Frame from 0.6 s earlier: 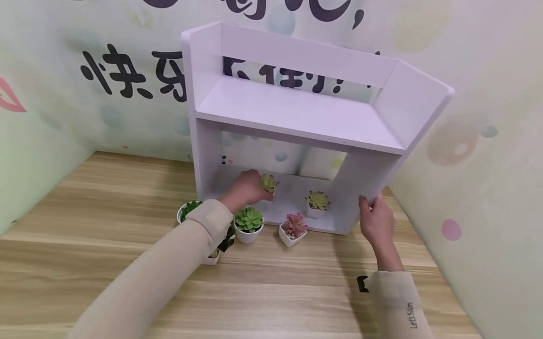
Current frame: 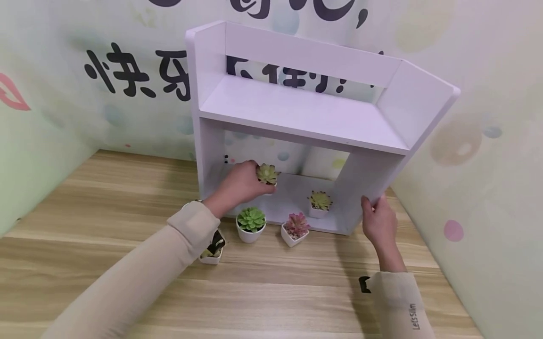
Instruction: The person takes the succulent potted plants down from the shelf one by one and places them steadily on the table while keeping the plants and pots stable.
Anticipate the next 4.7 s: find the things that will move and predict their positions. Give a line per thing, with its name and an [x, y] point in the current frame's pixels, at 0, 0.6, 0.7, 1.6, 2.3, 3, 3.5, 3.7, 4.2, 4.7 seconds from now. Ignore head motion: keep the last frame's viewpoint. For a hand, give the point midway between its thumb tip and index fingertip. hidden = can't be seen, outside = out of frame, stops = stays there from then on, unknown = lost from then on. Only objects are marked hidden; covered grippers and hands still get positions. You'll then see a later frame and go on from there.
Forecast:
yellow-green succulent in white pot: [267, 177] [268, 184] [266, 187] [265, 227] [266, 253] [264, 254] [265, 255] [265, 255] [267, 262] [267, 262]
left hand: [268, 184] [269, 191] [267, 194] [265, 231] [264, 254] [263, 256] [263, 258] [263, 260] [266, 240] [299, 226]

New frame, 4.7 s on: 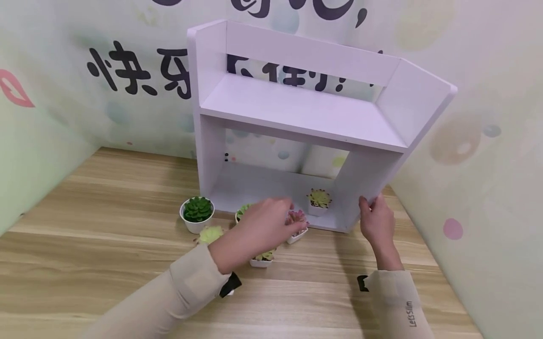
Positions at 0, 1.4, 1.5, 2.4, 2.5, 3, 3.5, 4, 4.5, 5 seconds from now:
yellow-green succulent in white pot: [319, 202] [323, 201] [324, 201] [325, 199] [326, 197] [326, 196] [323, 209] [326, 238] [323, 253] [320, 259]
left hand: [298, 222] [318, 199] [318, 199] [318, 206] [320, 204] [320, 204] [317, 220] [319, 245] [314, 260] [310, 266]

